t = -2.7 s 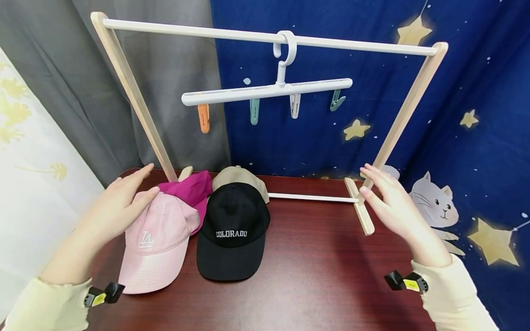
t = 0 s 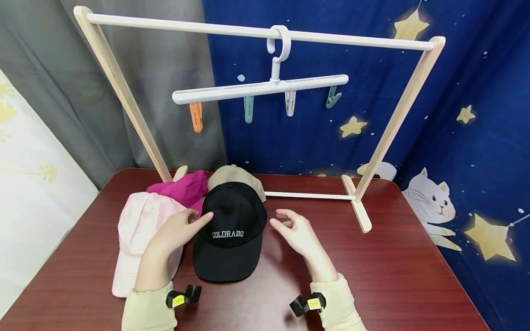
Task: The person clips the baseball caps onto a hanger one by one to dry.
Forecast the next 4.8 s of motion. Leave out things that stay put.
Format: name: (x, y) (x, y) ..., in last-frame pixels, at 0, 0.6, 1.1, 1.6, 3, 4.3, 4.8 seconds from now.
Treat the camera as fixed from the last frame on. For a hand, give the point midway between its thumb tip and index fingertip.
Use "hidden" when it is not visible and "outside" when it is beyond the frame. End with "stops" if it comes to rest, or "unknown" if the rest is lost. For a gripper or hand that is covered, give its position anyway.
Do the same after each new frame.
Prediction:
black Colorado baseball cap: (229, 229) (229, 229) (229, 229) (230, 229) (234, 225) (243, 216) (247, 211)
left hand: (200, 217) (201, 228) (202, 231) (203, 229) (209, 228) (212, 217) (218, 215)
right hand: (269, 216) (263, 225) (257, 231) (255, 234) (259, 231) (270, 221) (274, 216)

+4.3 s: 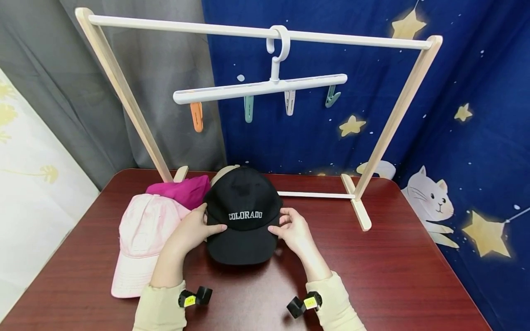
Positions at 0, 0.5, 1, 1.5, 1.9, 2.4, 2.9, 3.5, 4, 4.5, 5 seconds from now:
black Colorado baseball cap: (243, 215) (247, 210) (251, 208) (254, 206) (255, 205) (259, 203) (266, 200) (274, 194) (277, 183) (273, 175) (271, 173)
left hand: (213, 216) (218, 215) (219, 210) (219, 209) (220, 208) (222, 208) (230, 209) (239, 199) (243, 188) (240, 182) (238, 181)
right hand: (270, 220) (274, 215) (277, 213) (280, 211) (281, 210) (284, 208) (293, 205) (300, 198) (304, 187) (306, 177) (320, 135)

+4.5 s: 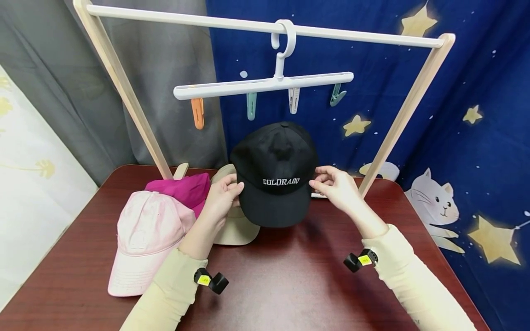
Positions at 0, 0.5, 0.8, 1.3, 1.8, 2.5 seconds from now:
right hand: (309, 177) (324, 134) (323, 114) (305, 99) (297, 94) (292, 94)

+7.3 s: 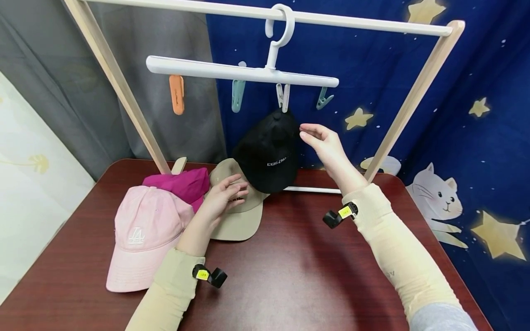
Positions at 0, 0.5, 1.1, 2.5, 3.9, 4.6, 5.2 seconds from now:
left hand: (234, 181) (225, 182) (211, 184) (206, 194) (208, 198) unknown
right hand: (297, 130) (298, 141) (297, 159) (274, 197) (263, 211) stops

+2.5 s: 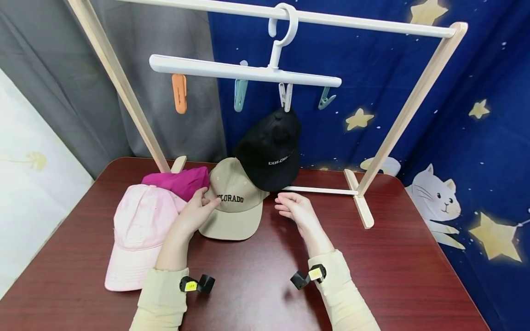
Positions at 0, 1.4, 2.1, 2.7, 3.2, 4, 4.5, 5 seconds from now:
right hand: (274, 197) (263, 211) (262, 212) (263, 212) (264, 211) stops

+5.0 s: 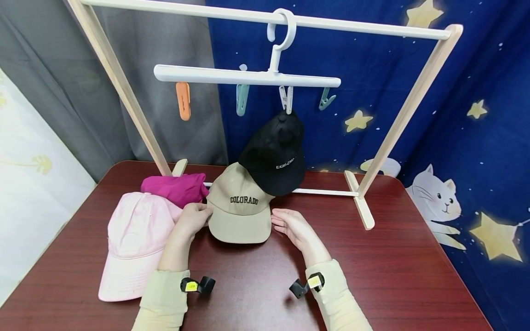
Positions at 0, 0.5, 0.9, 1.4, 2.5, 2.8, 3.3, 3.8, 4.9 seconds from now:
beige Colorado baseball cap: (240, 202) (240, 200) (237, 199) (230, 201) (212, 211) (210, 211) (213, 205) (220, 199) (232, 187)
left hand: (207, 211) (209, 207) (207, 208) (196, 210) (172, 226) (169, 223) (174, 217) (182, 209) (195, 194)
right hand: (269, 213) (267, 213) (262, 215) (254, 218) (240, 224) (239, 222) (242, 217) (247, 214) (259, 205)

